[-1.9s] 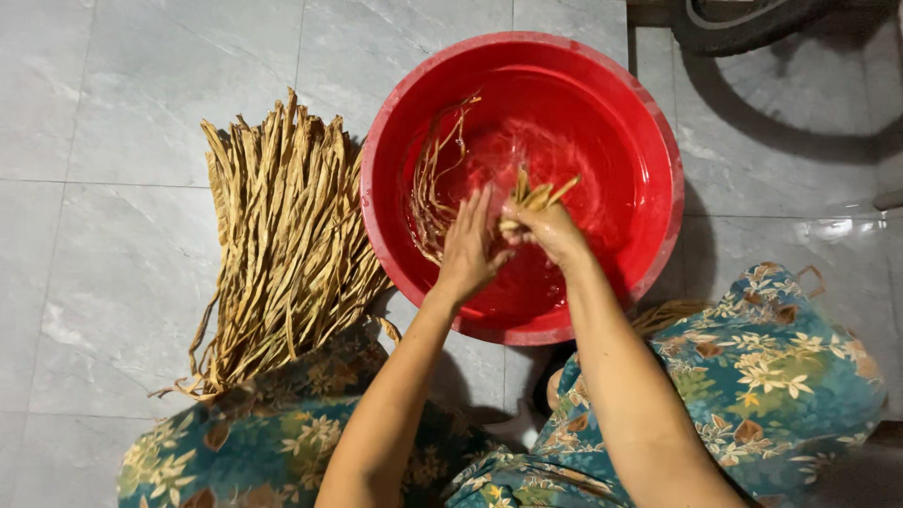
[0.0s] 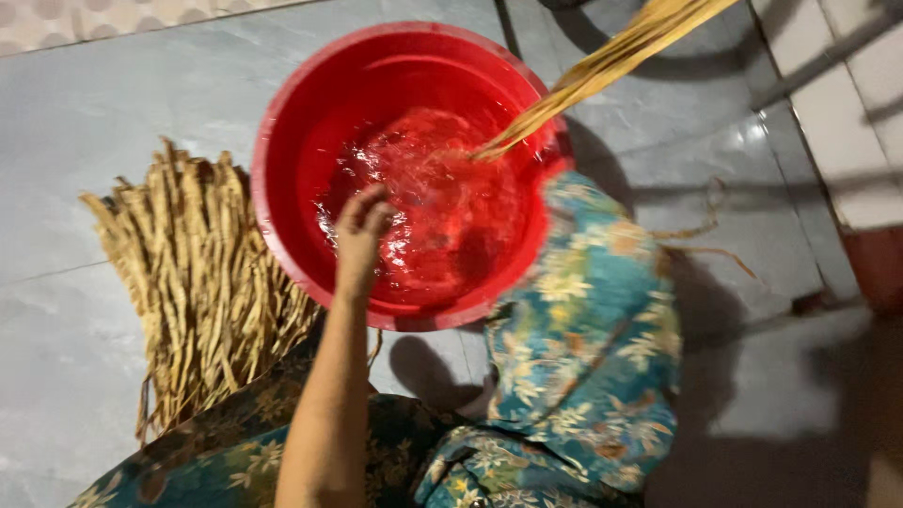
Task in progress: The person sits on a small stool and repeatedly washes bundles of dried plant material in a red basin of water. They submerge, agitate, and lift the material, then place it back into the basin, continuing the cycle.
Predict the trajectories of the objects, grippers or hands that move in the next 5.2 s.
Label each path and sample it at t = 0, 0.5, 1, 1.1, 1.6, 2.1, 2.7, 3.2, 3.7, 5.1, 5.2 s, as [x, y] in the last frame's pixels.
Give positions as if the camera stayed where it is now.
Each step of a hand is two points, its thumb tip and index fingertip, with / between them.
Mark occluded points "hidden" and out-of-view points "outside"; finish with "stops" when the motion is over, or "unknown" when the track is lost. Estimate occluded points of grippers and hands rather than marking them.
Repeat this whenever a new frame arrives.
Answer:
bundle of dried plant stalks: hidden [859, 157] [587, 263] stops
bundle of dried plant stalks: hidden hidden hidden hidden hidden hidden [165, 283] [85, 209] [326, 168] [438, 154] [444, 156]
left hand: [386, 206]/[381, 187] [297, 214]/[297, 204] [286, 221]/[282, 208] [284, 216]/[277, 202] [178, 271]/[162, 265] [240, 314]/[190, 315] [180, 295]/[176, 299] [103, 200]/[105, 223] [268, 241]/[265, 233] [392, 269]/[383, 244] [414, 265]/[406, 241]

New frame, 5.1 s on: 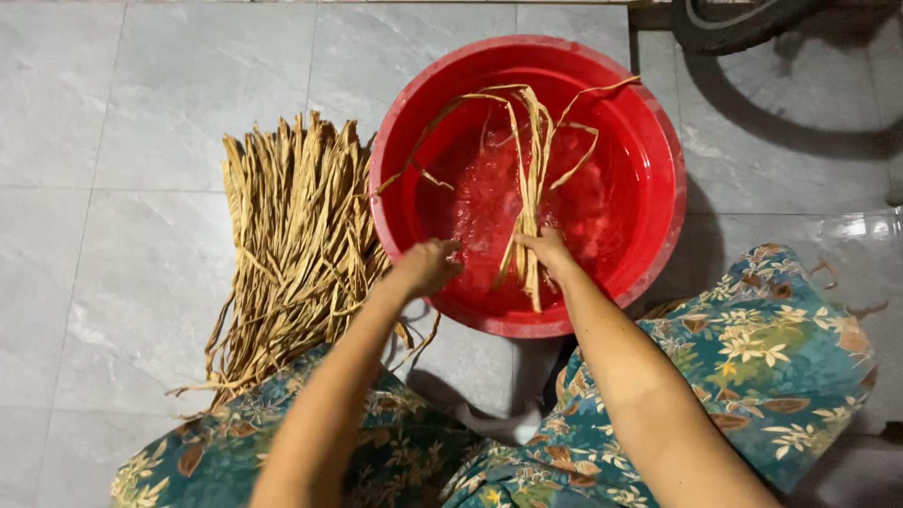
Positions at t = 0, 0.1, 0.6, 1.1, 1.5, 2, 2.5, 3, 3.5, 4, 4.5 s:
bundle of dried plant stalks: [535, 169] [539, 173] [533, 182] [523, 184] [502, 169] [482, 168] [475, 174] [505, 193] [452, 213] [473, 191] [530, 198]
left hand: [463, 267]/[461, 242] [484, 270]/[482, 245] [507, 253]/[508, 251] [499, 255]/[501, 270] [456, 218]/[485, 232] [446, 190]/[486, 208] [445, 186]/[484, 205] [521, 237]/[515, 262] [447, 193]/[483, 196] [469, 192]/[496, 208] [531, 227]/[528, 222]
right hand: [505, 226]/[519, 218] [522, 222]/[553, 218] [509, 233]/[512, 239] [511, 224]/[516, 229] [451, 229]/[459, 206] [449, 216]/[455, 195] [458, 213]/[452, 194] [505, 179]/[481, 185] [437, 222]/[452, 195] [468, 200]/[468, 183] [530, 148]/[506, 141]

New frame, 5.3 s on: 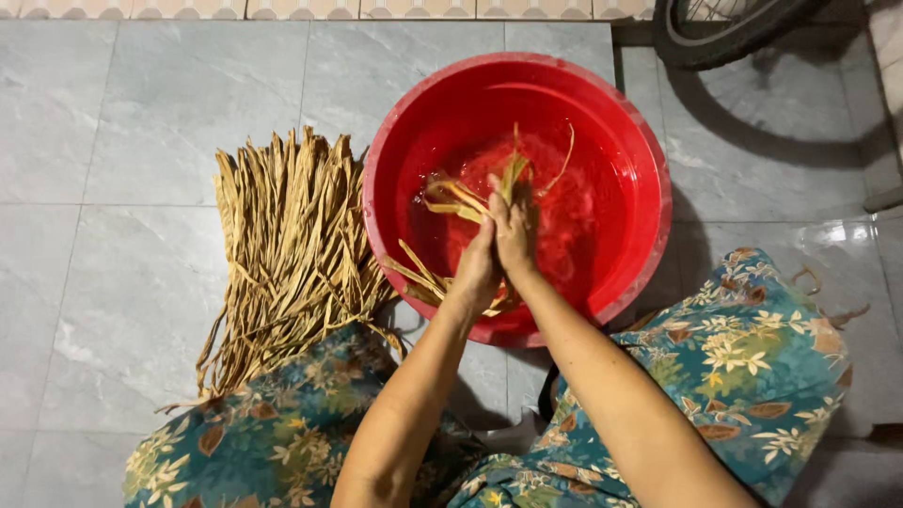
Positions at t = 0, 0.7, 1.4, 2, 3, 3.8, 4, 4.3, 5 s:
bundle of dried plant stalks: [487, 226] [476, 237] [456, 231] [524, 260] [505, 170] [494, 168] [503, 162] [494, 157] [493, 159]
left hand: [477, 211]/[507, 207] [497, 234]/[508, 254] [465, 230]/[475, 251] [526, 259]/[523, 288] [494, 253]/[473, 239] [492, 281]/[483, 277] [496, 240]/[504, 243] [497, 239]/[502, 232] [496, 246]/[502, 249]
right hand: [486, 189]/[485, 170] [469, 210]/[460, 210] [574, 165]/[520, 188] [572, 184]/[567, 186] [493, 235]/[487, 234] [484, 266]/[485, 266] [485, 238]/[476, 244] [487, 224]/[483, 226] [477, 220]/[475, 238]

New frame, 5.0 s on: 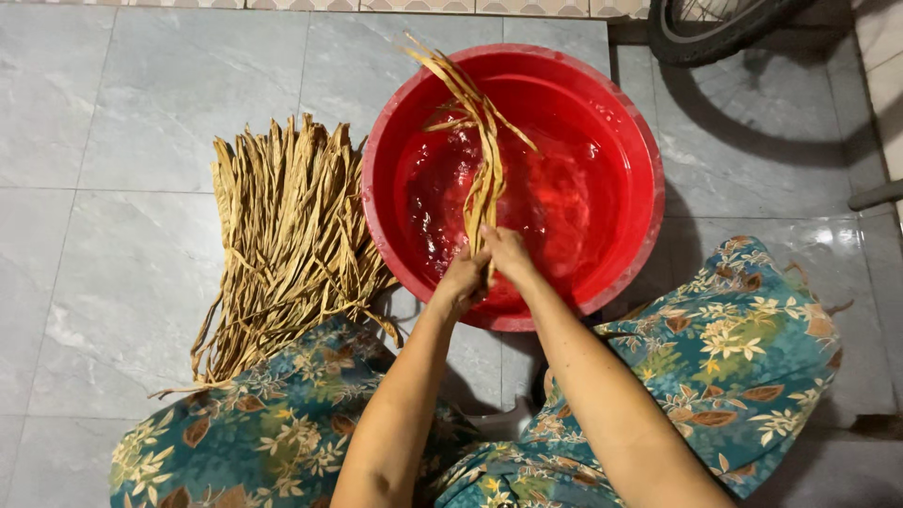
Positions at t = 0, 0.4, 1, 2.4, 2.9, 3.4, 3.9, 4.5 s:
bundle of dried plant stalks: [490, 155] [503, 175] [487, 153] [524, 219] [474, 173] [503, 218] [478, 180] [447, 182]
left hand: [492, 242]/[498, 245] [518, 274]/[516, 291] [436, 239]/[450, 238] [438, 267]/[450, 283] [461, 258]/[462, 264] [389, 271]/[409, 284] [481, 296]/[482, 307] [464, 301]/[443, 271]
right hand: [472, 216]/[470, 233] [497, 202]/[490, 210] [521, 148]/[483, 173] [603, 143]/[587, 146] [432, 230]/[423, 230] [625, 152]/[591, 148] [452, 229]/[445, 231] [450, 268]/[438, 280]

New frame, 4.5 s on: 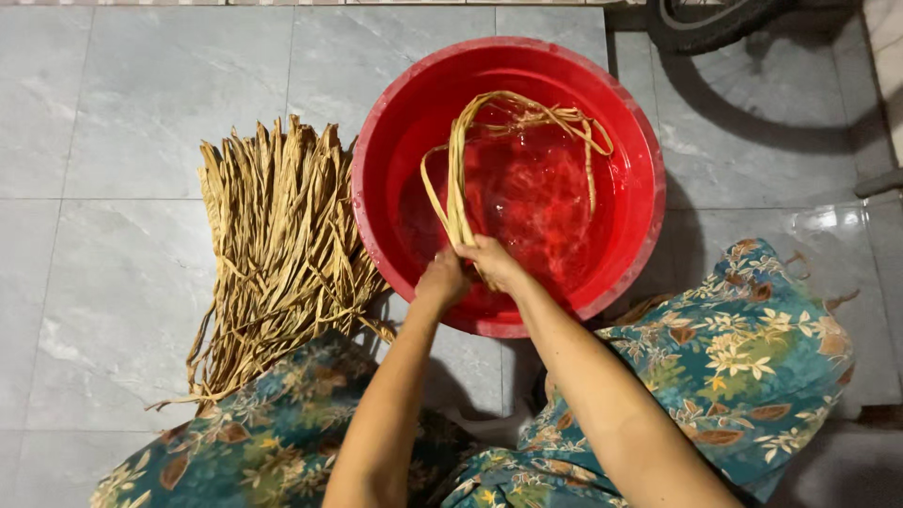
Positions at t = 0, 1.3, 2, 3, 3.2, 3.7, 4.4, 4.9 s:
bundle of dried plant stalks: [459, 148] [441, 145] [539, 55] [477, 169] [474, 192] [801, 86] [753, 311] hidden
left hand: [476, 261]/[456, 235] [471, 209]/[477, 208] [373, 142]/[394, 158] [487, 197]/[503, 206] [445, 158]/[448, 147] [422, 155]/[427, 170] [376, 189]/[379, 183] [234, 215]/[225, 206]
right hand: [463, 228]/[452, 242] [470, 264]/[468, 267] [711, 90]/[691, 99] [499, 261]/[504, 237] [583, 212]/[527, 207] outside [666, 314]/[671, 309] [780, 254]/[790, 244]

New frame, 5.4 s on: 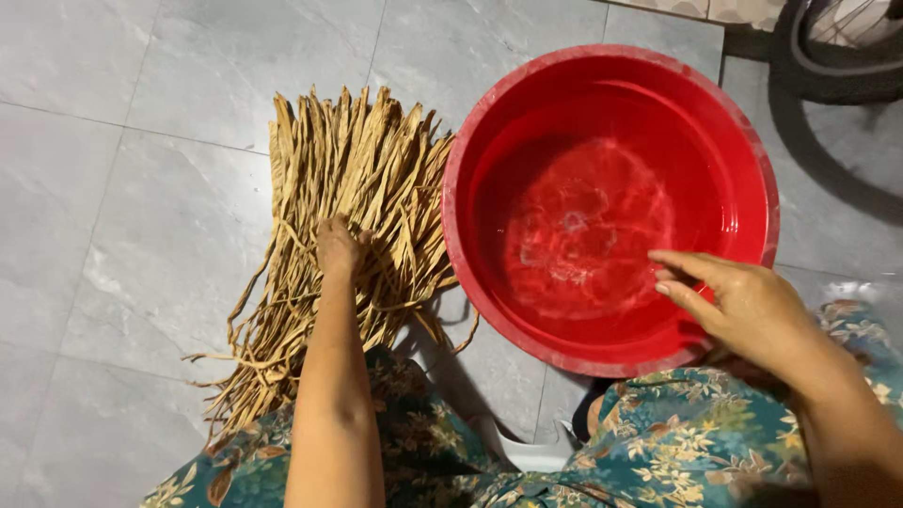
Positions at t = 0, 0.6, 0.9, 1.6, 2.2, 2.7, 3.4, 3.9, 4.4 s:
bundle of dried plant stalks: hidden [351, 225] [306, 205] [456, 223] [750, 65] [655, 176] [623, 182] [587, 208] [582, 205]
left hand: [374, 231]/[338, 210] [356, 224]/[347, 220] [332, 206]/[329, 201] [465, 256]/[450, 248] [307, 318]/[309, 305] [313, 244]/[313, 204] [570, 252]/[559, 249] [579, 215]/[604, 231] [577, 231]/[601, 240]
right hand: [652, 284]/[651, 252] [657, 275]/[654, 235] [662, 289]/[651, 251] [466, 262]/[465, 195] [775, 110]/[779, 89] [644, 222]/[685, 228] [584, 246]/[584, 253] [602, 209]/[585, 207] [604, 205]/[583, 206]

